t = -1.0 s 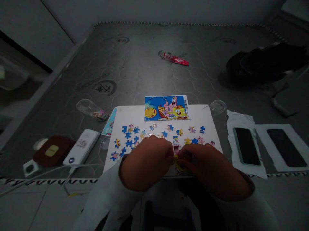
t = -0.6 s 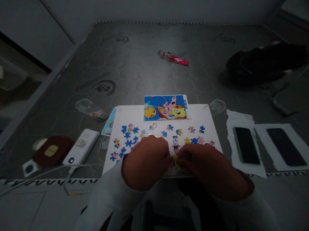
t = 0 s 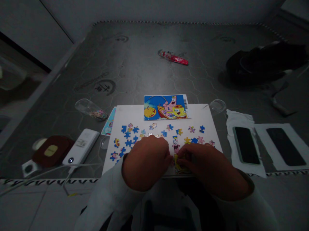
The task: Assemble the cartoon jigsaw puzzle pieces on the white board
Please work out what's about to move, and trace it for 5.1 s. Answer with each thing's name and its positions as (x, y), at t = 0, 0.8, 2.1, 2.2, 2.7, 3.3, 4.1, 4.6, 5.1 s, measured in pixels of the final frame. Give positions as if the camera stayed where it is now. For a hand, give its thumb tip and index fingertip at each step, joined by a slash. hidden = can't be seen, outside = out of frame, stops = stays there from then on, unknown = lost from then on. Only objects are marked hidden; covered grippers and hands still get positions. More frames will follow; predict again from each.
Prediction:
pink and red puzzle piece: hidden hidden hidden hidden hidden (136, 141) (147, 155) hidden hidden
left hand: (169, 154)/(164, 158) (163, 146)/(159, 151) (155, 142)/(151, 147) (153, 139)/(148, 144) (138, 141)/(137, 141) (136, 142)/(137, 140) (145, 157)/(141, 152) (155, 165)/(155, 167) (160, 161)/(162, 168)
right hand: (181, 159)/(179, 160) (182, 159)/(180, 160) (182, 158)/(180, 161) (182, 157)/(180, 161) (178, 155)/(179, 158) (169, 158)/(173, 162) (169, 163)/(167, 162) (172, 163)/(171, 166) (183, 154)/(173, 154)

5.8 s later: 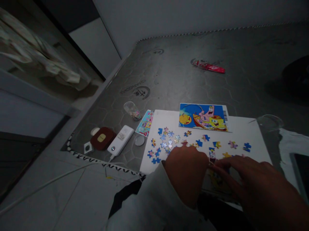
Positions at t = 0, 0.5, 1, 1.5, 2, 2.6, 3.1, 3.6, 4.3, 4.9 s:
pink and red puzzle piece: (211, 163) (207, 163) (203, 162) (199, 162) stops
left hand: (199, 162)/(197, 168) (209, 157)/(205, 161) (200, 157)/(195, 159) (171, 144)/(166, 144) (169, 144)/(162, 146) (168, 148)/(159, 144) (170, 140)/(157, 140) (164, 136)/(157, 144) (165, 136)/(159, 142) (175, 139)/(171, 143)
right hand: (220, 173)/(217, 168) (222, 171)/(218, 165) (220, 171)/(213, 165) (219, 171)/(211, 166) (201, 185)/(185, 183) (211, 181)/(190, 178) (202, 177)/(194, 172) (204, 174)/(188, 160) (198, 171)/(187, 158) (198, 173)/(186, 163)

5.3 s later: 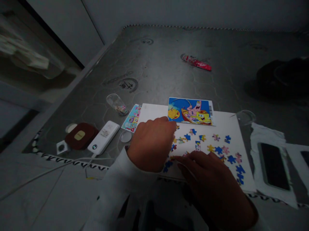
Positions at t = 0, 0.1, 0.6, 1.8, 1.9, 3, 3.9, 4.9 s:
left hand: (173, 133)/(170, 133) (172, 133)/(168, 133) (173, 133)/(168, 132) (175, 137)/(180, 136) (176, 135)/(179, 133) (170, 131)/(169, 132) (171, 145)/(179, 141) (187, 136)/(187, 134)
right hand: (187, 167)/(177, 163) (187, 165)/(179, 163) (190, 165)/(182, 161) (190, 164)/(185, 164) (196, 157)/(191, 157) (207, 143)/(207, 140) (208, 143)/(206, 141) (213, 145)/(210, 144)

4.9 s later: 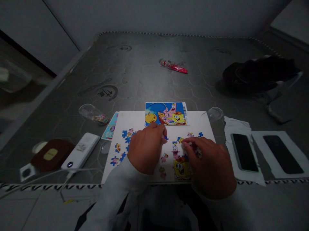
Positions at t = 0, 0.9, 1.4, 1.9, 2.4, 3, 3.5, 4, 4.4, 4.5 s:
blue and pink puzzle piece: (166, 137) (178, 146) (175, 145) (175, 144) stops
left hand: (164, 138)/(164, 136) (174, 141)/(181, 135) (175, 148)/(170, 146) (174, 149)/(170, 143) (172, 148)/(169, 145) (172, 148)/(169, 147) (172, 145)/(166, 147) (173, 142)/(165, 147) (171, 141)/(165, 145) (171, 140)/(166, 143)
right hand: (186, 144)/(184, 143) (180, 145)/(182, 148) (182, 144)/(183, 143) (182, 143)/(182, 142) (179, 144)/(181, 144) (185, 148)/(183, 146) (184, 161)/(185, 155) (181, 161)/(183, 157) stops

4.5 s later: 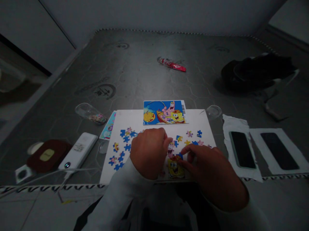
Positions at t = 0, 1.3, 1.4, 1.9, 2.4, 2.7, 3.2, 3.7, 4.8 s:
pink puzzle piece: hidden (210, 148) (209, 148) (213, 147) (210, 147) (209, 147) (202, 144) (171, 148) (180, 147)
left hand: (170, 139)/(165, 142) (169, 142)/(168, 143) (169, 141)/(168, 143) (161, 142)/(162, 145) (157, 142)/(157, 145) (156, 141)/(157, 145) (157, 142)/(158, 144) (166, 149)/(164, 153) (160, 157)/(163, 150)
right hand: (181, 160)/(181, 156) (209, 149)/(210, 148) (209, 149)/(211, 147) (215, 150)/(214, 145) (211, 149)/(209, 145) (210, 149)/(210, 145) (202, 146)/(202, 143) (173, 150)/(169, 149) (182, 146)/(181, 148)

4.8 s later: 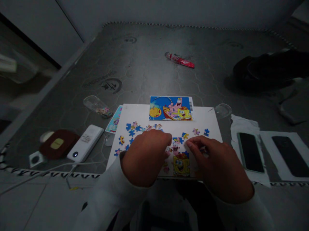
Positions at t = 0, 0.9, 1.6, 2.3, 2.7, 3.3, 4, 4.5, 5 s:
pink puzzle piece: (186, 144) (185, 145) (180, 150) (180, 149) (185, 148) (177, 150) stops
pink and red puzzle piece: (168, 153) (168, 152) (171, 150) (161, 148) (163, 149) (171, 150) (172, 149) (172, 143) (177, 142)
left hand: (164, 153)/(168, 146) (163, 148)/(161, 150) (165, 142)/(164, 145) (158, 149)/(160, 142) (159, 148)/(160, 147) (166, 144)/(165, 148) (166, 141)/(164, 145) (167, 142)/(168, 140) (172, 137)/(175, 138)
right hand: (189, 143)/(187, 145) (187, 144)/(184, 148) (182, 151)/(180, 149) (181, 150)/(181, 149) (187, 150)/(185, 148) (180, 153)/(178, 149) (180, 153)/(178, 148) (179, 153)/(178, 149) (178, 154)/(176, 148)

